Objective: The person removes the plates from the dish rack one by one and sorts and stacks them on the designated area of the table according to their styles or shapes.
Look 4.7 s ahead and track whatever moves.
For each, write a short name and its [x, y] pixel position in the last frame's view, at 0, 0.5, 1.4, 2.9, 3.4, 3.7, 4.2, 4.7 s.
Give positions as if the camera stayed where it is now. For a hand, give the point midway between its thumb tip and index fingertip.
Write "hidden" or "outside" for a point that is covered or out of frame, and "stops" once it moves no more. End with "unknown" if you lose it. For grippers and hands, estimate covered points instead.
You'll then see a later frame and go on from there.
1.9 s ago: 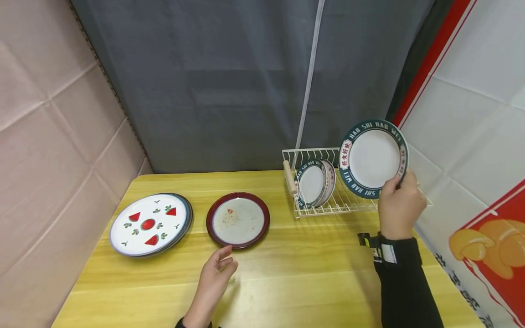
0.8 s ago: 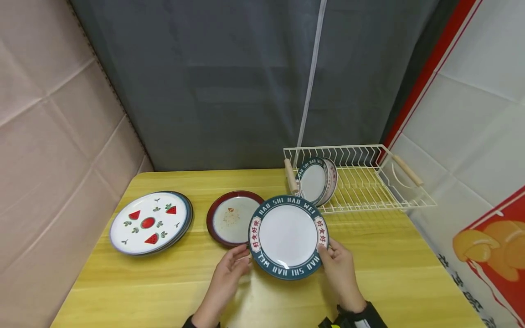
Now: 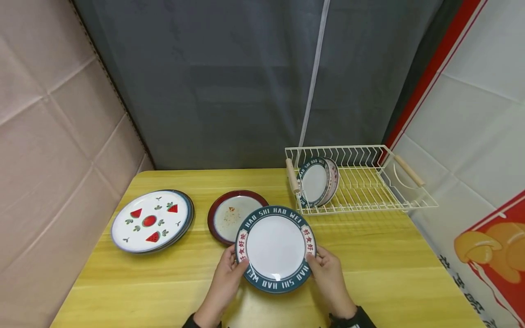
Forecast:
larger white plate with teal lettered rim: [276, 249] [275, 251] [274, 251] [241, 221] stops
left hand: [245, 254] [243, 256] [242, 256] [218, 236] stops

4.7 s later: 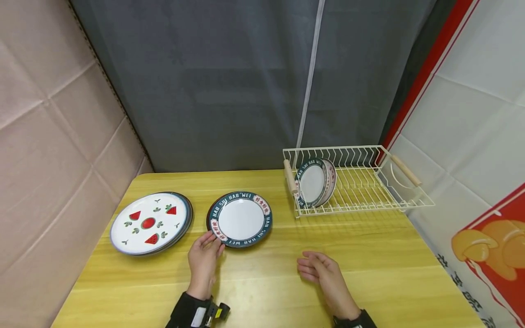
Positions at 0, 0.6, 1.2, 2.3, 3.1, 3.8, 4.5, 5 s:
white plate with orange sunburst pattern: [323, 182] [323, 182] [323, 182] [323, 182] [323, 182] [332, 173] [358, 157] [349, 163]
left hand: [217, 237] [223, 242] [232, 248] [238, 252] [244, 258] stops
right hand: [310, 256] [311, 255] [324, 228] [342, 181] [337, 192] [353, 183] [383, 169] [381, 177]

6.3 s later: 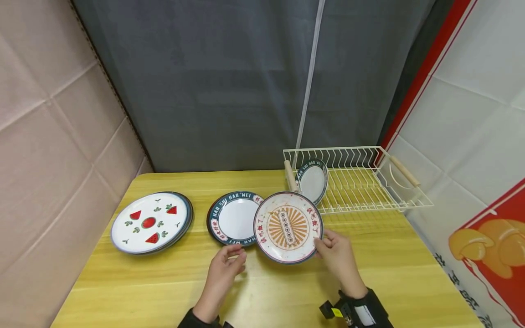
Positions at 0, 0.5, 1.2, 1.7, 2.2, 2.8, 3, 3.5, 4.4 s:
white plate with orange sunburst pattern: [288, 228] [279, 240] [273, 248] [272, 249] [269, 246] [246, 225] [242, 221] stops
left hand: [244, 252] [246, 252] [245, 254] [244, 255] [241, 253] [223, 237] [221, 236] stops
right hand: [318, 235] [309, 248] [304, 255] [303, 256] [303, 254] [308, 253] stops

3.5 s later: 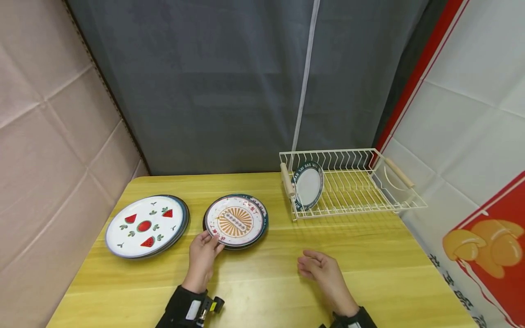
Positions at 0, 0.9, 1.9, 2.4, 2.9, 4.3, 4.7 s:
left hand: [214, 235] [213, 238] [223, 244] [227, 248] [229, 250] [236, 259] [238, 259]
right hand: [306, 258] [307, 258] [309, 254] [322, 220] [328, 199] [324, 184] [325, 187]

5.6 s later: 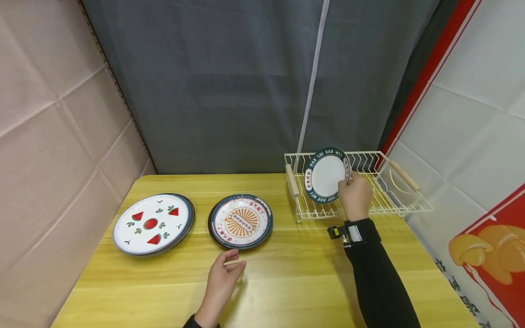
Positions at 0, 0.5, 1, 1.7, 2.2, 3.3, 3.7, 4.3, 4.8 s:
smaller white plate with teal lettered rim: [327, 175] [332, 177] [328, 193] [297, 231] [283, 249] [276, 260] [277, 259] [271, 250] [255, 236]
left hand: [242, 259] [244, 258] [247, 256] [248, 256] [249, 254] [248, 261] [248, 261] [244, 256] [231, 244]
right hand: [352, 177] [359, 183] [359, 204] [328, 237] [313, 253] [306, 262] stops

